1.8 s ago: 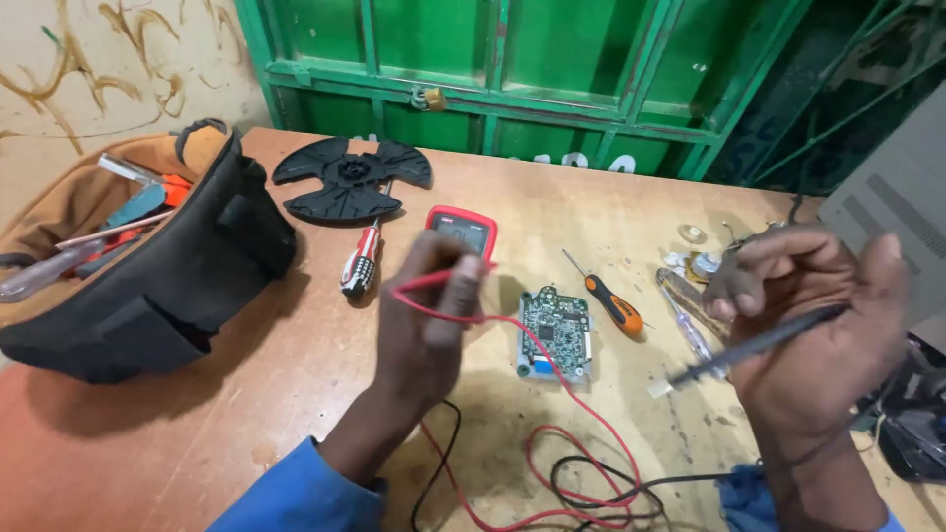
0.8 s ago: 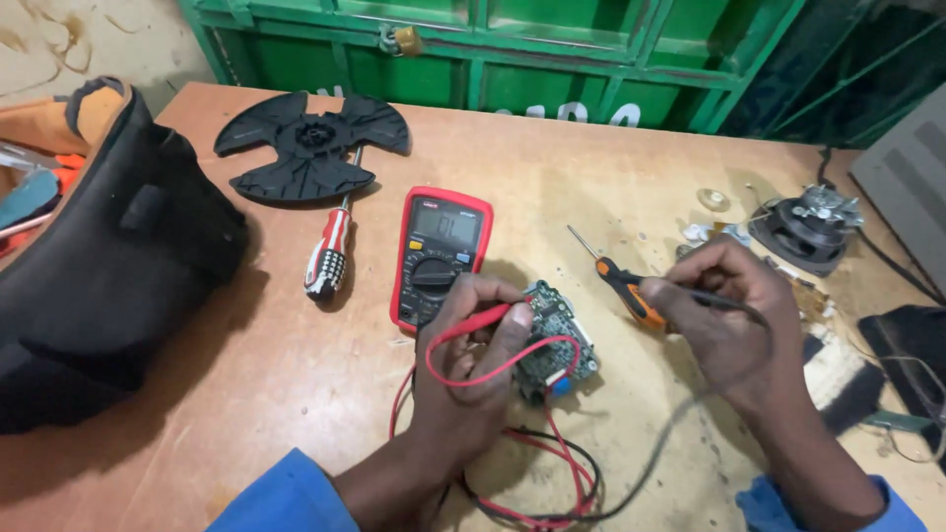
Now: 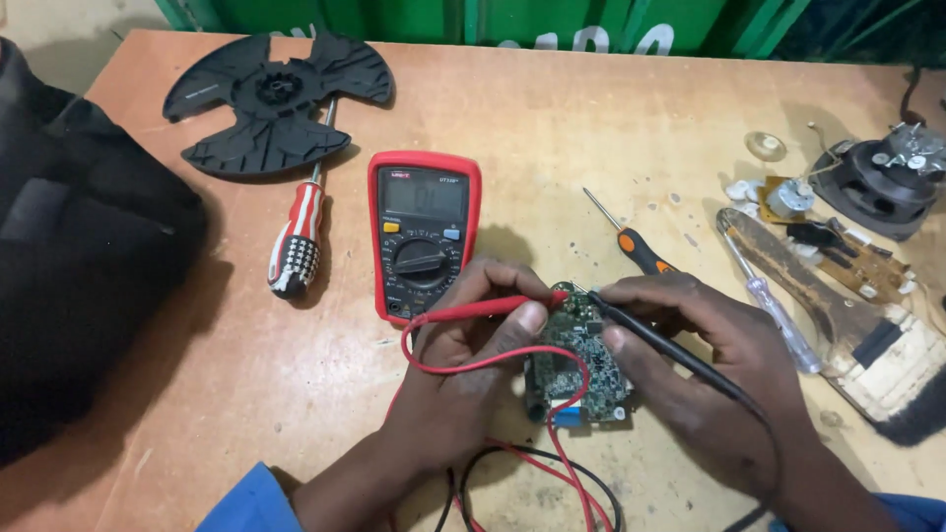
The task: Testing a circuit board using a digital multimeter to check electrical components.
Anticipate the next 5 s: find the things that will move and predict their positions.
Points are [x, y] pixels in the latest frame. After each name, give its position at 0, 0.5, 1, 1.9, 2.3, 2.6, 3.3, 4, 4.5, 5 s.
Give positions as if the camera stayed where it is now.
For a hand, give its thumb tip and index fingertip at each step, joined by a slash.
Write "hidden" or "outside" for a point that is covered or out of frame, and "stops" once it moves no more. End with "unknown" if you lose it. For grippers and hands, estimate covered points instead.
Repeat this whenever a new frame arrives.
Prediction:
red multimeter probe with lead: [495, 306] [504, 282] [463, 298] [509, 302] [500, 290] [499, 282] [495, 278] [497, 279] [497, 283] [487, 283]
black multimeter probe with lead: [662, 346] [656, 325] [634, 371] [678, 291] [673, 294] [664, 291] [674, 283] [681, 273] [673, 266] [668, 264]
green circuit board: [579, 359] [568, 341] [562, 336] [574, 340] [572, 334] [573, 339] [572, 334] stops
left hand: [539, 308]/[547, 301] [553, 295]/[558, 291] [521, 290]/[494, 353] [552, 312]/[554, 302] [541, 300]/[540, 280] [543, 301]/[537, 288] [538, 303]/[537, 281] [542, 295]/[536, 282] [545, 299]/[539, 286] [534, 301]/[527, 292]
right hand: [607, 336]/[600, 299] [591, 317]/[592, 289] [560, 390]/[552, 359] [650, 268]/[595, 292] [595, 296]/[584, 307] [602, 284]/[595, 299] [597, 286]/[595, 304] [607, 280]/[597, 309] stops

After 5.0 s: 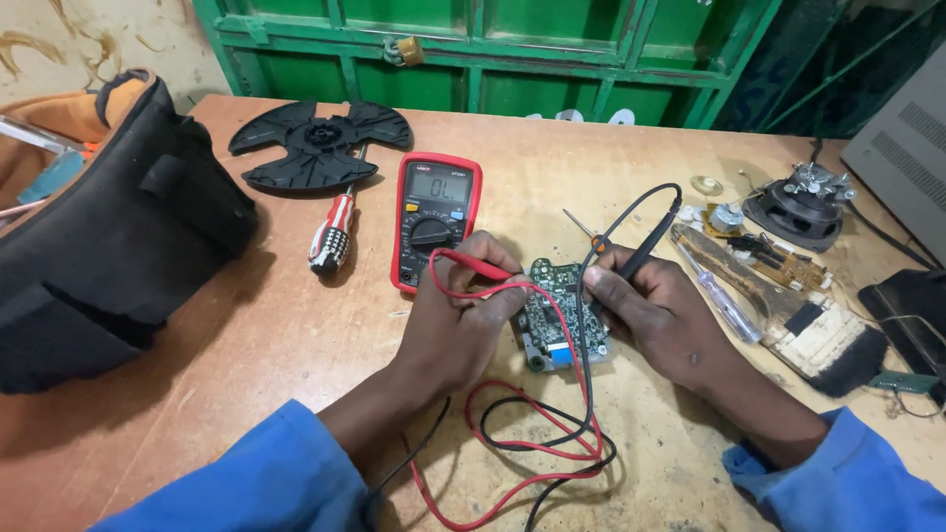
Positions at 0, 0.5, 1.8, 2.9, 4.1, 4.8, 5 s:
red multimeter probe with lead: [485, 267] [483, 264] [483, 257] [481, 258] [525, 279] stops
left hand: [525, 282]/[519, 276] [522, 292]/[521, 289] [520, 287]/[521, 284] [517, 283]/[521, 281] [556, 289]/[566, 266] [553, 281]/[570, 267] [552, 282]/[570, 270]
right hand: [590, 274]/[588, 302] [594, 268]/[587, 294] [596, 249]/[586, 272] [597, 254]/[589, 281] stops

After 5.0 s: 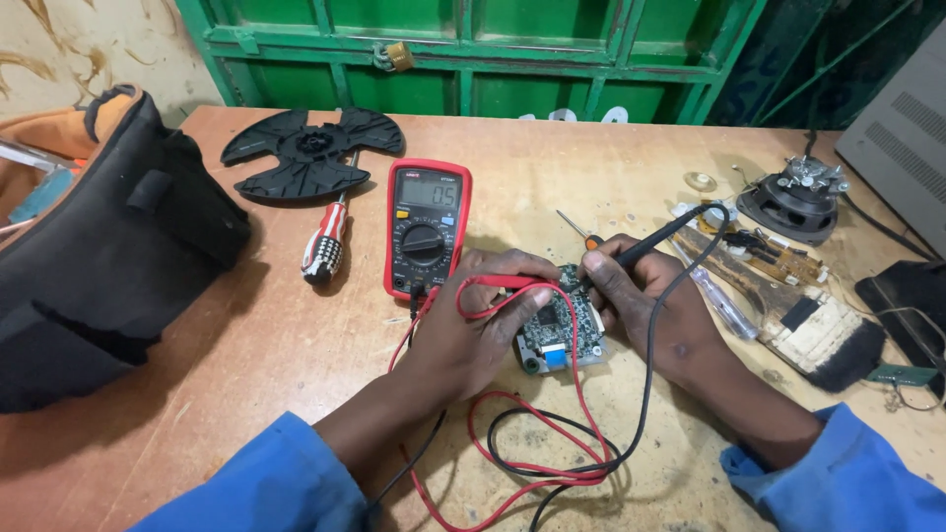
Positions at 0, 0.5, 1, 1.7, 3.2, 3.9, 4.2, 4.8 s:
black multimeter probe with lead: [639, 250] [639, 250] [638, 252] [632, 252] [631, 252] [620, 255] stops
right hand: [589, 256]/[582, 281] [592, 258]/[584, 283] [580, 266]/[578, 292] [586, 268]/[583, 300] [585, 268]/[588, 293] [591, 280]/[614, 314] [582, 283]/[602, 314] [588, 264]/[596, 293]

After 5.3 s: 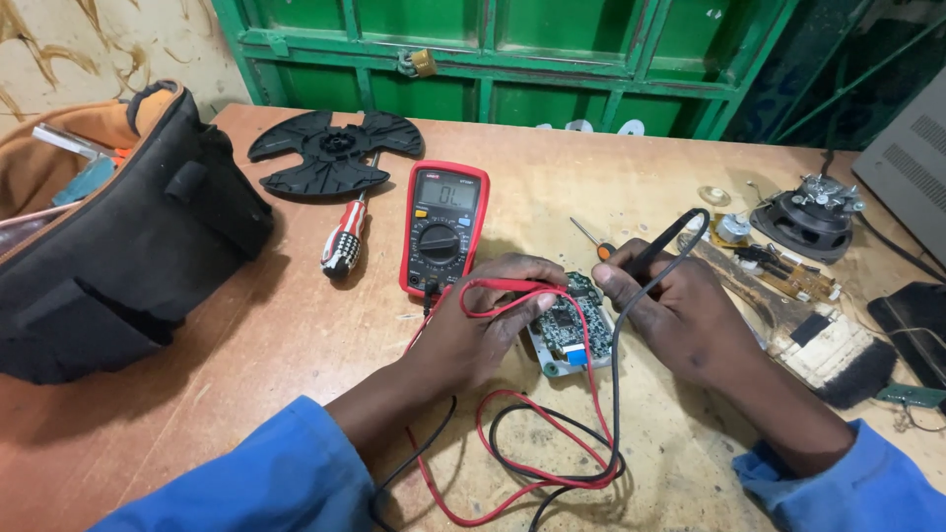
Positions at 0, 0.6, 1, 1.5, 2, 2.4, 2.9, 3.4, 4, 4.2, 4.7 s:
left hand: [552, 292]/[566, 280] [553, 294]/[567, 280] [554, 295]/[569, 282] [569, 306]/[579, 294] [568, 303]/[582, 293] [565, 303]/[580, 293] stops
right hand: [596, 265]/[600, 288] [598, 271]/[599, 294] [596, 268]/[596, 289] [597, 267]/[599, 294] [598, 275]/[598, 298] [598, 272]/[605, 297] [600, 277]/[605, 298] [603, 292]/[620, 322] [604, 270]/[612, 295] [601, 266]/[607, 293] [607, 263]/[608, 297]

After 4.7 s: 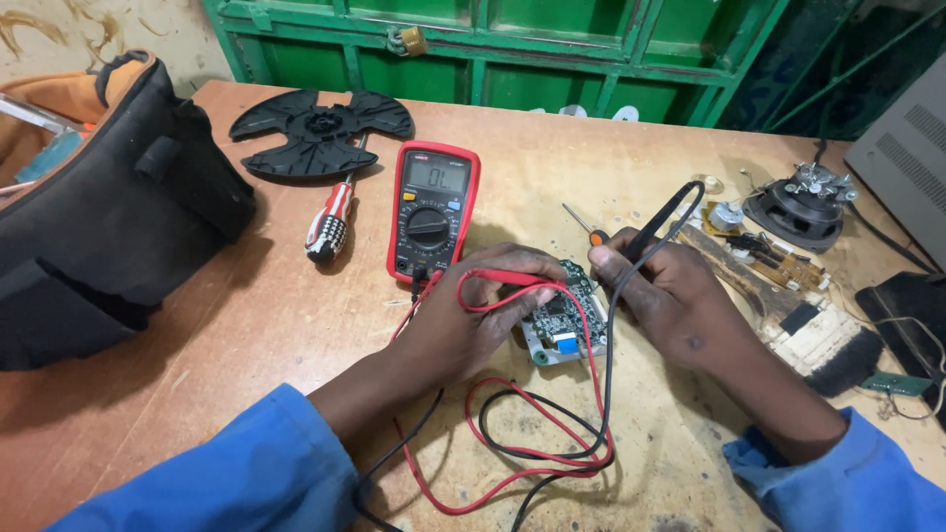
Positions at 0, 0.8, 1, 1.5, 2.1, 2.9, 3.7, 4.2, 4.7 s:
black multimeter probe with lead: [640, 241] [640, 244] [641, 244] [637, 252] [625, 256] [625, 257] [630, 257] [625, 260] [643, 246]
right hand: [600, 250]/[599, 284] [596, 248]/[601, 282] [595, 246]/[601, 282] [578, 280]/[583, 300] [578, 278]/[582, 301] [579, 282]/[581, 304] [578, 277]/[584, 299] [577, 290]/[588, 315] [590, 259]/[596, 280]

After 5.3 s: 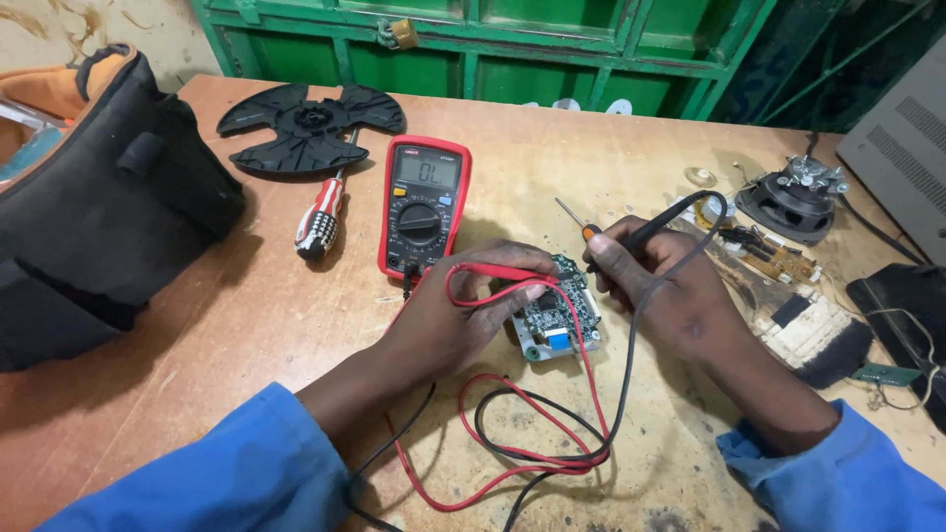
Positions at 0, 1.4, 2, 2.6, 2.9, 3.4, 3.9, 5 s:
black multimeter probe with lead: [640, 235] [634, 240] [637, 239] [643, 241] [625, 254] [628, 262] [618, 278] [634, 249]
right hand: [591, 241]/[593, 264] [590, 244]/[580, 256] [589, 248]/[579, 257] [594, 250]/[589, 266] [575, 280]/[578, 285] [575, 276]/[568, 283] [567, 286]/[557, 291] [585, 255]/[585, 279]

